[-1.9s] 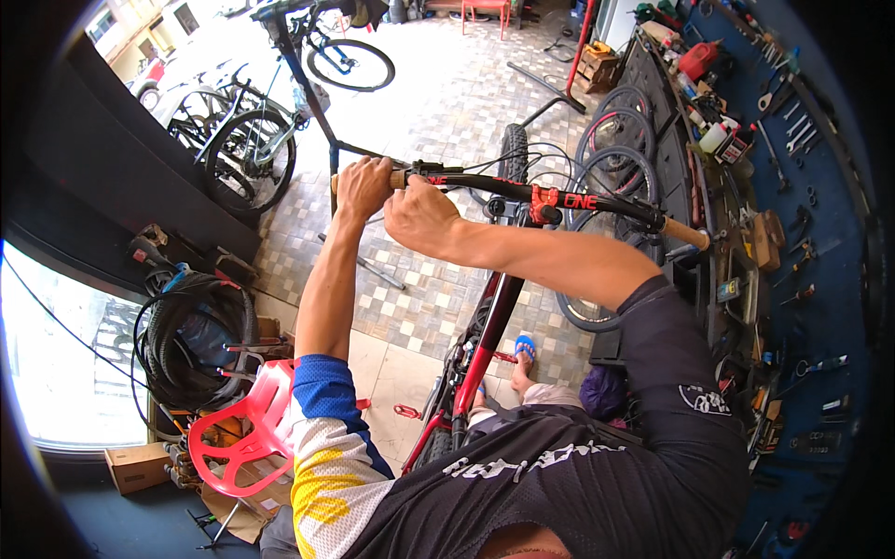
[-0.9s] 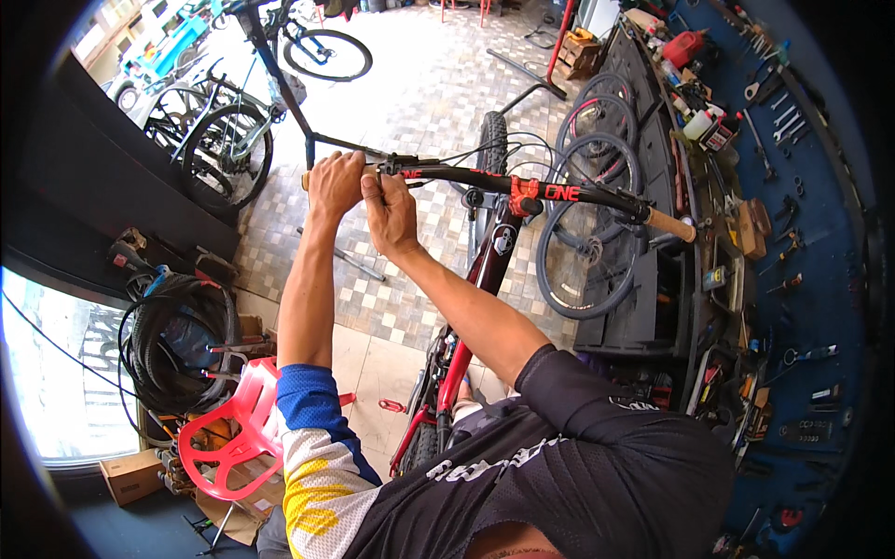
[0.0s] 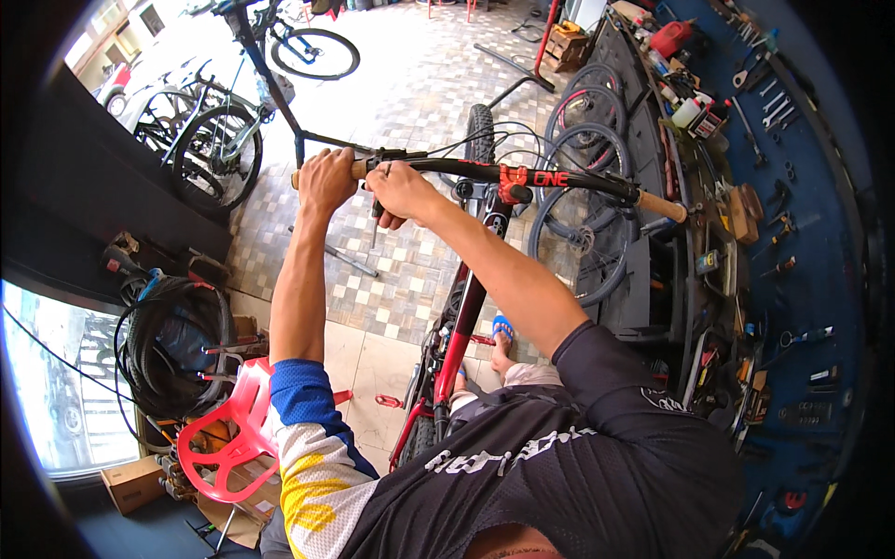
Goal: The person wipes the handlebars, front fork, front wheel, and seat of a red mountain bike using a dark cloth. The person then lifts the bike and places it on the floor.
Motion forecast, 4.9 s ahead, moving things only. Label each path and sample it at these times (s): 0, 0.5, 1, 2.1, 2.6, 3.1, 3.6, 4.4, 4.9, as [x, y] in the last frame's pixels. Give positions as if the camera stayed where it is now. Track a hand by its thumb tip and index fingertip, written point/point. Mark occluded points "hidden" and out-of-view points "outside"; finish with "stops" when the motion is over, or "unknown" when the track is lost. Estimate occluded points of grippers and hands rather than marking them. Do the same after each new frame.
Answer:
red and black mountain bike: [478, 277] [483, 257] [483, 265] [470, 243] [484, 244] [485, 238] [484, 237] [481, 239] [477, 232]
red and black hex key tool: [376, 211] [370, 206] [428, 211] hidden hidden hidden hidden hidden hidden
left hand: [352, 169]/[345, 163] [348, 168]/[346, 161] [355, 168]/[351, 158] [340, 168]/[353, 134] [342, 163]/[351, 138] [344, 155]/[343, 144] [348, 149]/[347, 137] stops
right hand: [371, 174]/[375, 198] [383, 175]/[371, 184] [433, 188]/[420, 195] [660, 240]/[667, 199] [635, 225]/[635, 203] [634, 224]/[636, 209] [635, 227]/[637, 212] [638, 220]/[640, 205] [640, 209]/[634, 172]

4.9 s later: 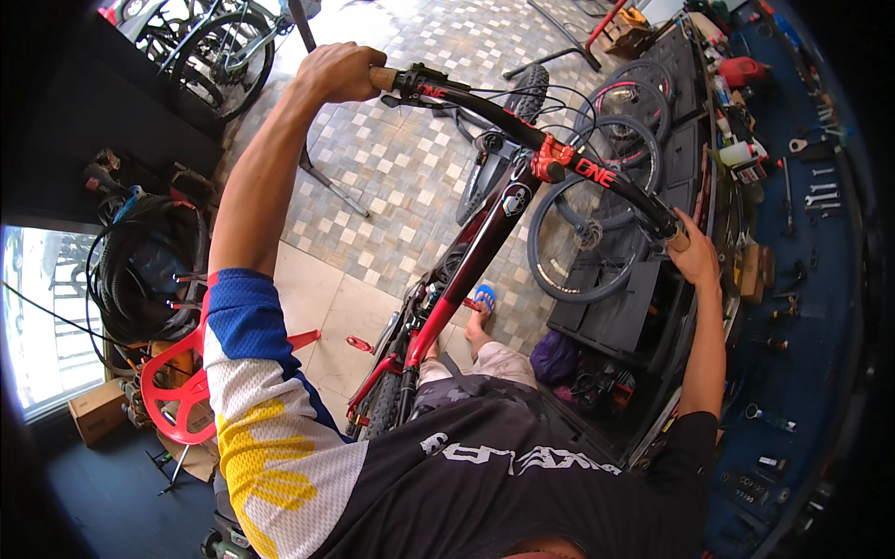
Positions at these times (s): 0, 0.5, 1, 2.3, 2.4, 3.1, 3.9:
red and black mountain bike: [498, 224] [492, 238] [498, 223] [489, 246] [489, 244] [508, 199] [507, 214]
left hand: [371, 87]/[376, 73] [368, 92]/[374, 71] [373, 87]/[371, 78] [358, 103]/[370, 81] [358, 102]/[369, 81] [388, 60]/[394, 46] [380, 74]/[380, 65]
right hand: [671, 246]/[677, 207] [670, 254]/[679, 211] [671, 245]/[680, 204] [663, 263]/[672, 240] [663, 262]/[672, 239] [670, 229]/[676, 207] [668, 239]/[674, 222]

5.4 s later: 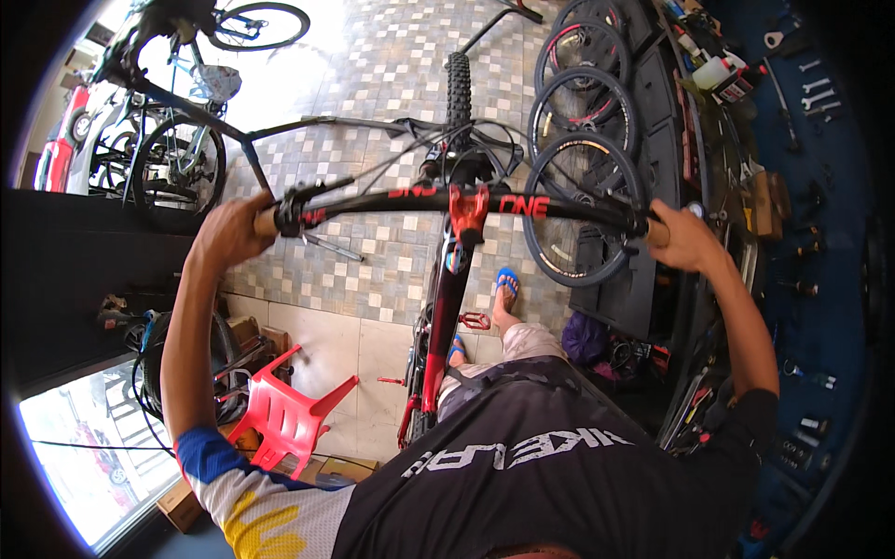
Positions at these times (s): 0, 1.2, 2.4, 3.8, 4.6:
red and black mountain bike: [453, 273] [483, 203] [450, 291] [470, 199] [476, 194]
dark cloth: hidden hidden [739, 445] [466, 195] [472, 203]
left hand: [270, 232]/[268, 209] [281, 255]/[274, 231] [414, 205]/[392, 186] [437, 219]/[409, 221] [469, 222]/[439, 221]
right hand: [653, 250]/[656, 223] [655, 260]/[661, 240] [763, 454]/[763, 455] [471, 183]/[461, 186] [494, 193]/[482, 198]

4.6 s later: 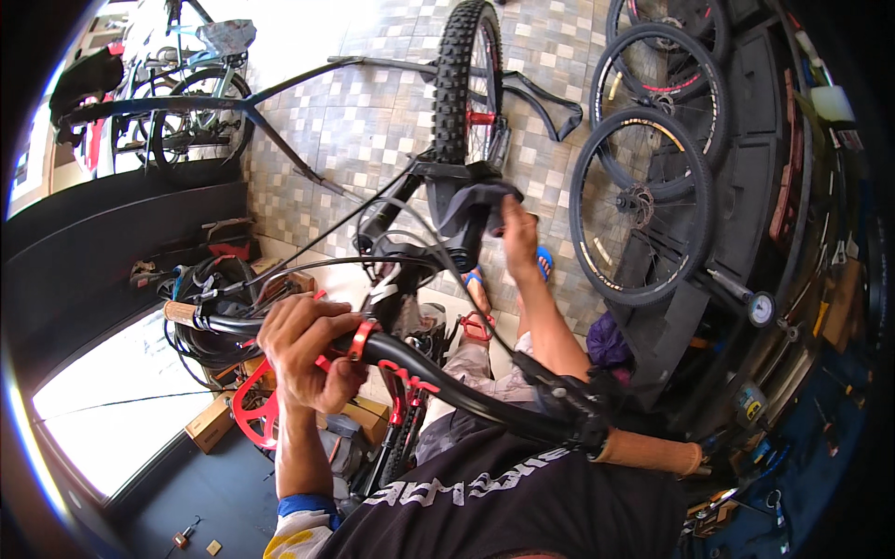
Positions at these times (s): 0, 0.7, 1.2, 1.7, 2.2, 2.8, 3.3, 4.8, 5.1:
red and black mountain bike: [392, 300] [438, 301] stops
dark cloth: [475, 210] [421, 198] [438, 228] [450, 201] [449, 187] [455, 199] [454, 239] [509, 213] [521, 200]
left hand: [362, 358]/[352, 320] [387, 226]/[384, 187] [418, 263]/[422, 261] [436, 210]/[434, 211] [442, 219]/[440, 209] [439, 238]/[439, 222] [436, 297]/[444, 294] [502, 255]/[504, 257] [504, 234]/[507, 239]
right hand: [506, 200]/[490, 203] [419, 211]/[423, 215] [459, 249]/[461, 229] [455, 225]/[464, 217] [456, 212]/[455, 233] [481, 268]/[485, 254] [526, 302]/[525, 305] [528, 208]/[530, 217] [543, 196]/[544, 210]

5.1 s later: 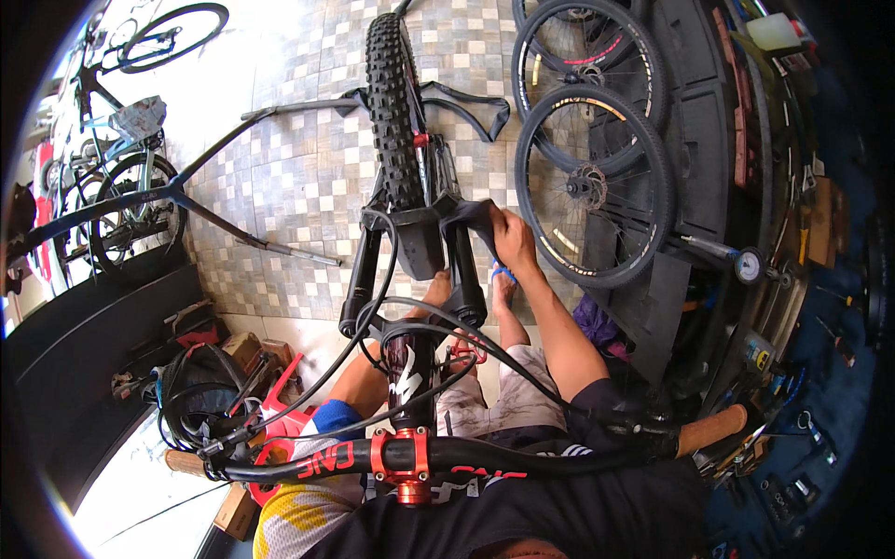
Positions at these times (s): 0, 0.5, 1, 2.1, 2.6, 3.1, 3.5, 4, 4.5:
red and black mountain bike: [408, 363] [408, 363] [408, 363] [417, 367] [415, 369] [422, 374] [421, 381] stops
dark cloth: [470, 219] [468, 224] [482, 225] [425, 211] [443, 196] [452, 199] [422, 223] [417, 221] [430, 220]
left hand: [461, 261]/[466, 263] [453, 249]/[463, 257] [439, 250]/[449, 267] [366, 291]/[359, 269] [367, 292]/[357, 264] [379, 294]/[367, 270] stops
right hand: [493, 210]/[497, 223] [494, 232]/[494, 242] [520, 248]/[522, 254] [400, 216]/[416, 194] [359, 231]/[365, 204] [370, 231]/[372, 209] [398, 235]/[406, 210] [402, 232]/[407, 209] [409, 229]/[416, 208]

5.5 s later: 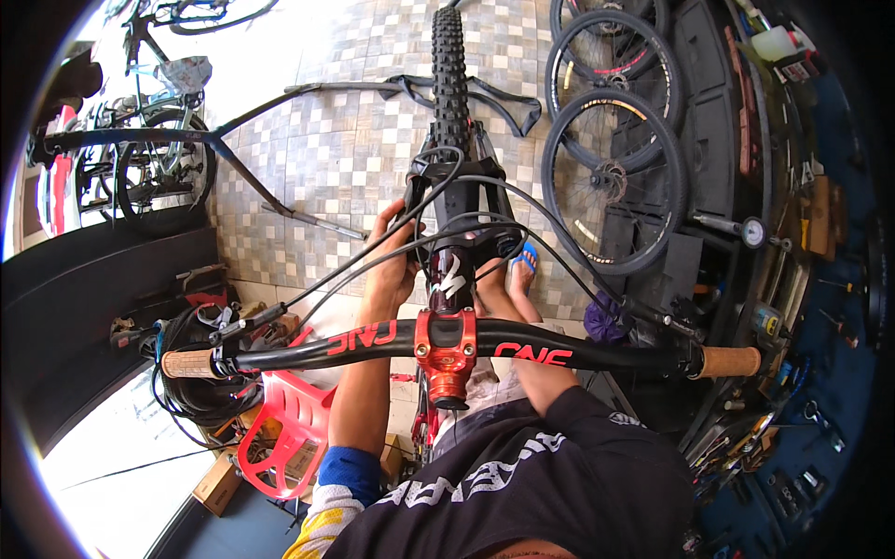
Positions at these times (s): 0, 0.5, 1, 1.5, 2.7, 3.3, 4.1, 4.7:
red and black mountain bike: [447, 279] [439, 280] [436, 276] [433, 272] [435, 268] [435, 268] [346, 299] [321, 292]
dark cloth: [462, 191] [454, 201] [440, 192] [479, 277] [511, 115] [524, 147] [563, 161] [428, 327]
left hand: [410, 218]/[403, 198] [402, 217]/[399, 199] [398, 214]/[394, 198] [397, 221]/[398, 205] [488, 92]/[481, 73] [388, 76]/[392, 62] [225, 233]/[261, 225] [214, 278]/[226, 302]
right hand: [470, 236]/[481, 221] [437, 194]/[459, 182] [425, 181]/[456, 179] [487, 259]/[505, 249] [564, 94]/[560, 90] [536, 135]/[522, 114] [568, 145]/[564, 122] [459, 343]/[417, 327]

